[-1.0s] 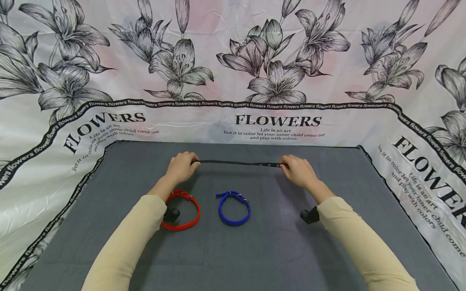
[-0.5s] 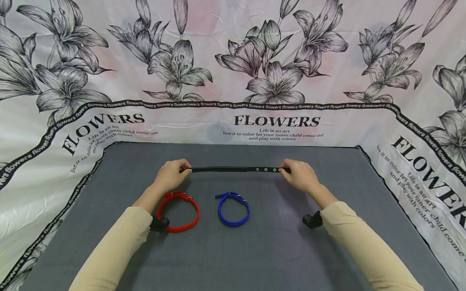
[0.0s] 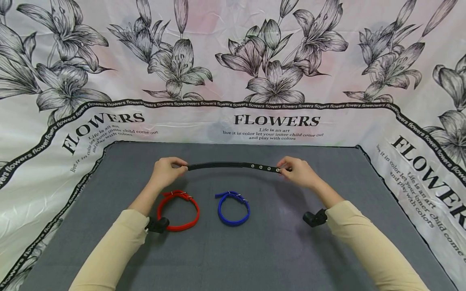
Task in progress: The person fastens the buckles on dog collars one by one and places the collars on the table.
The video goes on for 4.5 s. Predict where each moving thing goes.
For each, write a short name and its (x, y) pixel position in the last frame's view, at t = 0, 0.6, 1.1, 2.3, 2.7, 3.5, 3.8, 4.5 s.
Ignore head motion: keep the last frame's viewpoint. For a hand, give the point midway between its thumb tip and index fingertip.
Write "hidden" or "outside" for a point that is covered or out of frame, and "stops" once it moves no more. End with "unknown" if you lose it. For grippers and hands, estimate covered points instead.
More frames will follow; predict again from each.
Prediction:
black dog collar: (233, 165) (233, 161) (232, 174) (231, 191) (236, 193) (239, 194) stops
left hand: (192, 166) (189, 156) (190, 150) (209, 154) (218, 158) (233, 165) (235, 166) (239, 172)
right hand: (282, 169) (279, 158) (276, 153) (257, 162) (250, 169) (243, 173) stops

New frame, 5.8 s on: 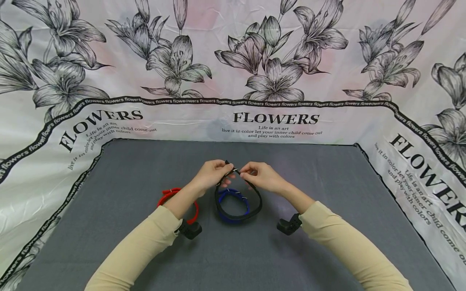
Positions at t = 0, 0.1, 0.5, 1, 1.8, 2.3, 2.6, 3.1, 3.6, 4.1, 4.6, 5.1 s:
right hand: (244, 174) (244, 174) (244, 171) (241, 170) (240, 171) (240, 169) (239, 168) (238, 169) (242, 167) (244, 164) (243, 162) (244, 169)

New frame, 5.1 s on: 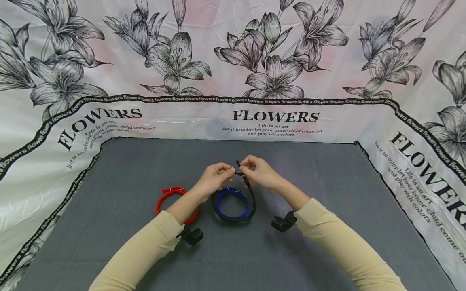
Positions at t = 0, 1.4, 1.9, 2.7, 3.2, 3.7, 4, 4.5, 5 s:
left hand: (238, 170) (238, 170) (232, 164) (232, 163) (229, 163) (231, 164) (233, 163) (238, 172) (239, 172)

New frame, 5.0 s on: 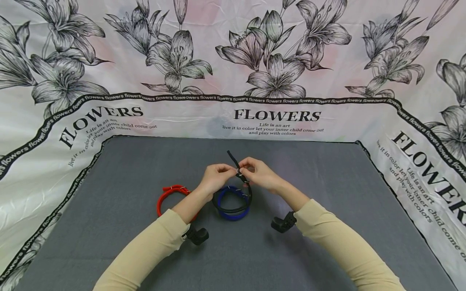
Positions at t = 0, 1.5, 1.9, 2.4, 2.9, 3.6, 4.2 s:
left hand: (241, 171) (241, 171) (239, 170) (236, 167) (233, 162) (241, 170) (240, 169)
right hand: (242, 169) (242, 170) (245, 166) (245, 168) (244, 167) (243, 159) (246, 162)

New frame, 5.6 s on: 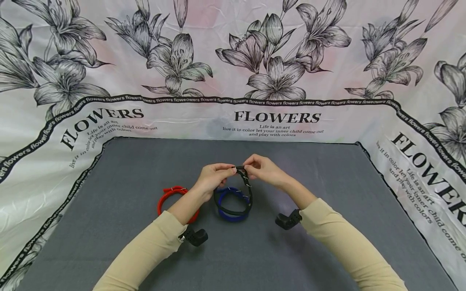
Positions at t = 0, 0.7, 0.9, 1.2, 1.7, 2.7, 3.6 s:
black dog collar: (233, 191) (236, 193) (236, 190) (236, 187) (241, 188) (260, 184) (285, 203)
left hand: (240, 168) (242, 169) (240, 167) (238, 166) (239, 171) (251, 173) (274, 192)
right hand: (247, 167) (246, 171) (245, 170) (247, 171) (253, 171) (269, 169) (293, 188)

